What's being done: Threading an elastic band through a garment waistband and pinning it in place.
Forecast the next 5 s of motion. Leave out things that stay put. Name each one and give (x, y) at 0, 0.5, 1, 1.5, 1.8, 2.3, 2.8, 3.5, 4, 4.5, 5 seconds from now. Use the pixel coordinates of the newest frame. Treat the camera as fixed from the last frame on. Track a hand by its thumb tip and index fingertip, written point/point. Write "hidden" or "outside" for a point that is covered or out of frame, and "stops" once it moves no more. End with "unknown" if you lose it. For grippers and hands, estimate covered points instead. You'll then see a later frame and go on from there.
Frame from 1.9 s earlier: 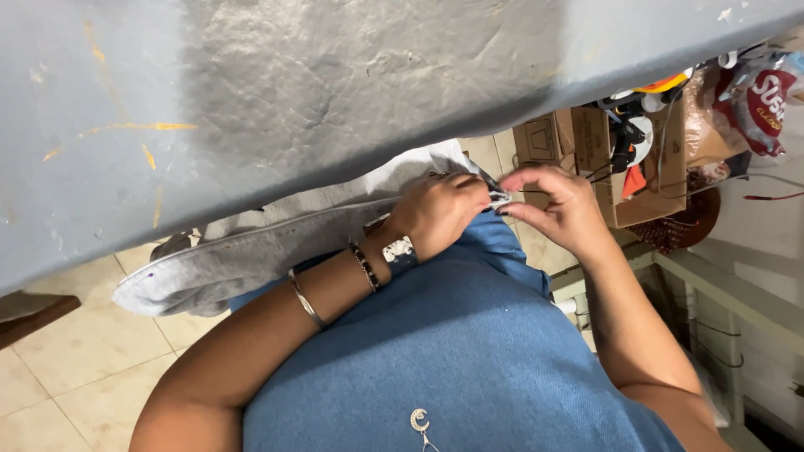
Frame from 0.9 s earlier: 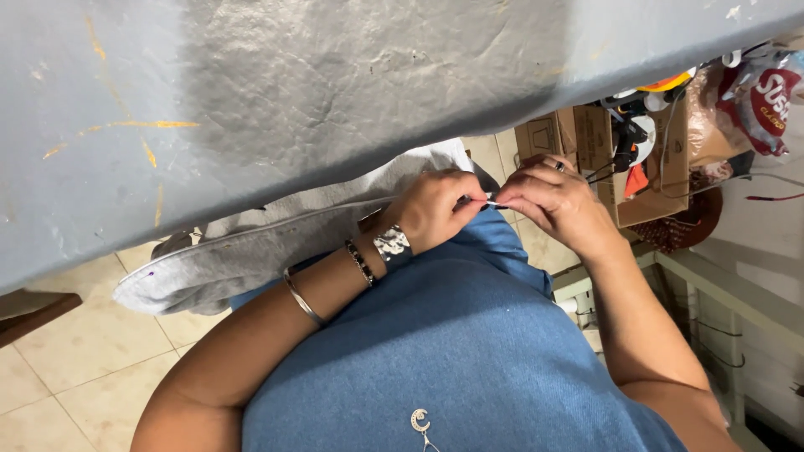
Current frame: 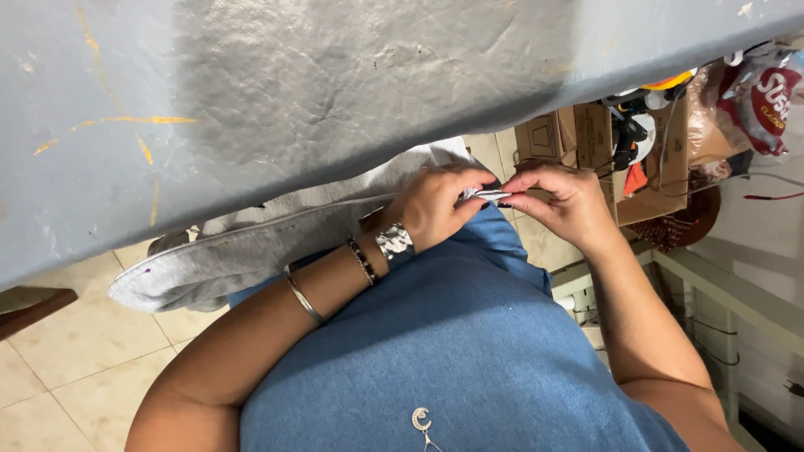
left hand: (482, 203)/(490, 185) (482, 203)/(488, 187) (483, 204)/(485, 191) (476, 211)/(469, 185) (471, 203)/(472, 182) (474, 211)/(476, 196) (478, 211)/(468, 203) (482, 218)/(467, 217) (477, 217)/(474, 210) (473, 221)/(478, 210) (472, 222)/(469, 214)
right hand: (501, 204)/(506, 192) (496, 206)/(497, 200) (497, 203)/(500, 188) (497, 200)/(498, 186) (492, 214)/(493, 207) (494, 202)/(499, 193) (481, 204)/(483, 200) (483, 211)/(484, 205) (493, 218)/(494, 205) (493, 208)/(491, 199) (482, 209)/(486, 204)

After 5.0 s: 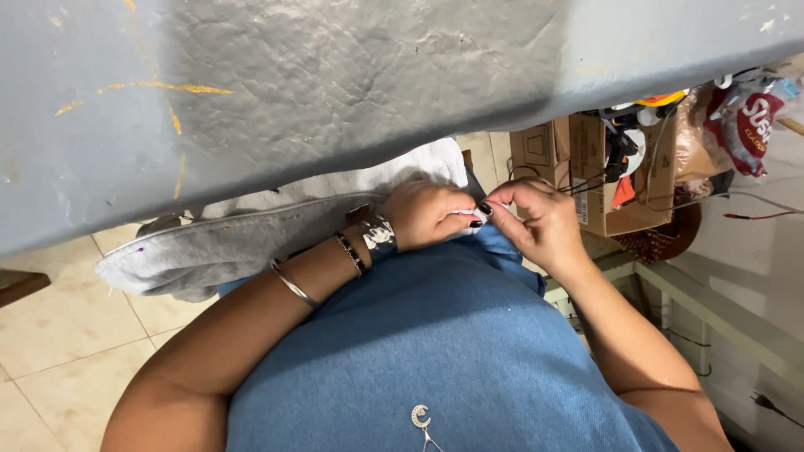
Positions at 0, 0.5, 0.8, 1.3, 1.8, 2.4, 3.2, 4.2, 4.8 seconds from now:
left hand: (473, 223)/(469, 215) (481, 229)/(479, 216) (482, 244)/(476, 231) (483, 248)/(471, 231) (480, 244)/(476, 236) (473, 224)/(478, 212) (478, 244)/(477, 231) (488, 234)/(493, 215) (477, 229)/(484, 219)
right hand: (484, 211)/(488, 205) (482, 221)/(486, 214) (495, 244)/(507, 232) (497, 244)/(494, 241) (496, 246)/(499, 239) (488, 230)/(487, 216) (485, 242)/(487, 236) (501, 234)/(511, 230) (503, 230)/(509, 227)

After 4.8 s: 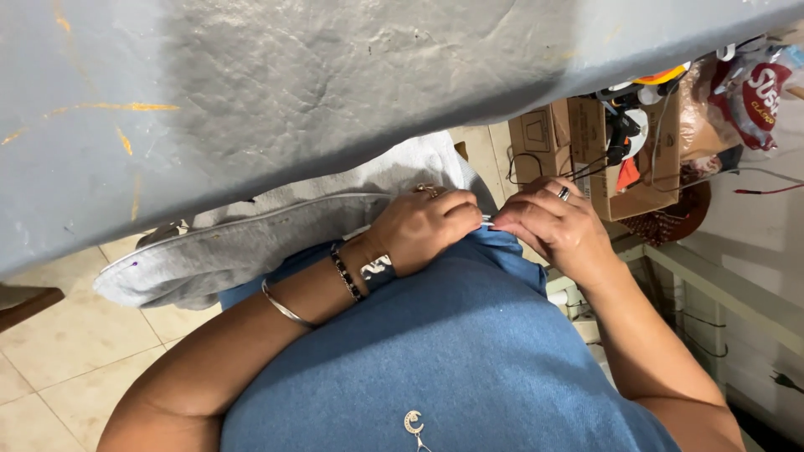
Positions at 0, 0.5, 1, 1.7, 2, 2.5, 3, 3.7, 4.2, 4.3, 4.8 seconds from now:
left hand: (471, 222)/(478, 211) (475, 223)/(479, 208) (475, 228)/(482, 202) (473, 227)/(477, 214) (471, 219)/(477, 214) (469, 216)/(475, 203) (471, 217)/(473, 206) (468, 219)/(461, 182) (466, 210)/(454, 186) (466, 209)/(458, 185) (462, 208)/(459, 201)
right hand: (496, 222)/(502, 218) (492, 225)/(497, 218) (490, 222)/(490, 217) (485, 226)/(492, 224) (488, 229)/(490, 219) (485, 222)/(489, 207) (498, 216)/(501, 210) (481, 209)/(483, 199) (476, 203)/(480, 191) (474, 204)/(478, 188) (475, 208)/(478, 203)

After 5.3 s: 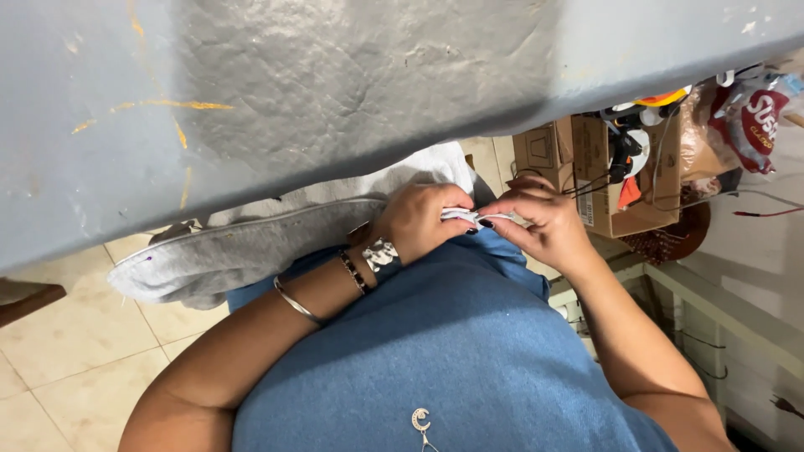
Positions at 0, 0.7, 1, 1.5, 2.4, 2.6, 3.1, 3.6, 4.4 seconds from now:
light gray sweat garment: (315, 222) (319, 220) (320, 220) (323, 223) (344, 210) (348, 211) (339, 212) (325, 216) (315, 224)
left hand: (470, 225)/(472, 205) (481, 228)/(482, 212) (482, 226)/(484, 210) (477, 219)/(485, 208) (489, 234)/(495, 224) (486, 238)/(494, 226) (478, 232)/(485, 223) (473, 225)/(473, 188) (462, 213)/(470, 200)
right hand: (485, 219)/(486, 213) (485, 222)/(488, 210) (491, 224)/(494, 209) (499, 223)/(502, 216) (499, 246)/(502, 218) (498, 248)/(507, 231) (499, 232)/(502, 224) (494, 215)/(493, 204) (497, 219)/(494, 199)

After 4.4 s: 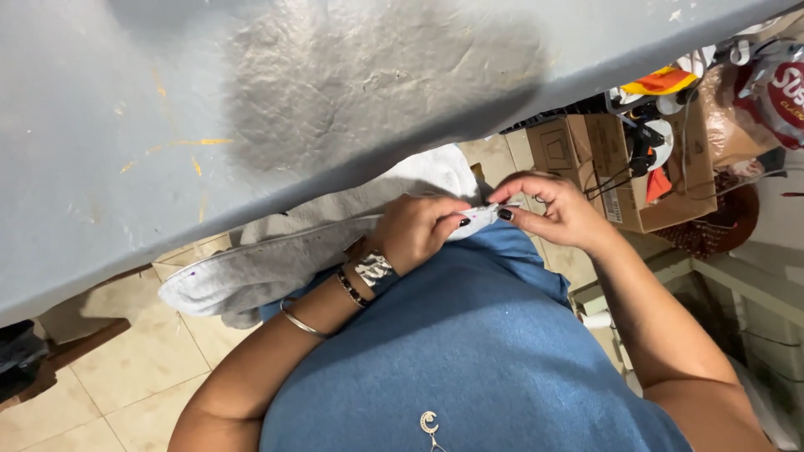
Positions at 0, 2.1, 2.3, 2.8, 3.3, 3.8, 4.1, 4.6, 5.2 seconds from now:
light gray sweat garment: (329, 239) (323, 295) (383, 213) (243, 249) (229, 271) (243, 265) (243, 266) (246, 261) (249, 259)
left hand: (464, 216)/(471, 203) (290, 296)/(300, 281) (316, 246)/(313, 231) (327, 259)/(326, 244) (317, 269)/(315, 255) (323, 262)/(319, 251) (315, 252)/(314, 237) (318, 243)/(317, 228) (322, 220)/(322, 210)

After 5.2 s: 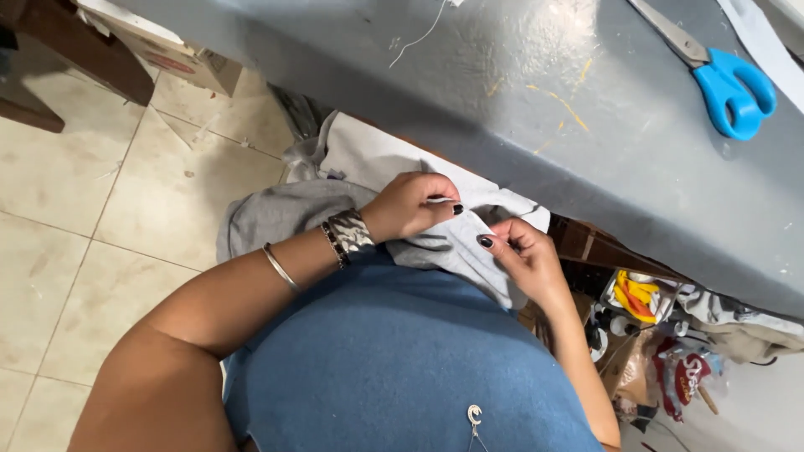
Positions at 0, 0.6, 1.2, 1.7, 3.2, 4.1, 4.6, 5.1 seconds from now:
light gray sweat garment: (364, 186) (370, 193) (378, 194) stops
left hand: (457, 208)/(459, 201) (455, 234)/(461, 226) (443, 239)/(453, 241) (443, 232)/(458, 232) (446, 232)/(449, 220) (443, 237)/(443, 231) (448, 239)/(447, 231) (448, 243)/(441, 222)
right hand: (483, 240)/(485, 233) (481, 252)/(486, 239) (469, 242)/(472, 240) (466, 236)/(472, 239) (460, 232)/(468, 230) (456, 238)/(462, 241) (451, 236)/(458, 232) (450, 242)/(456, 232)

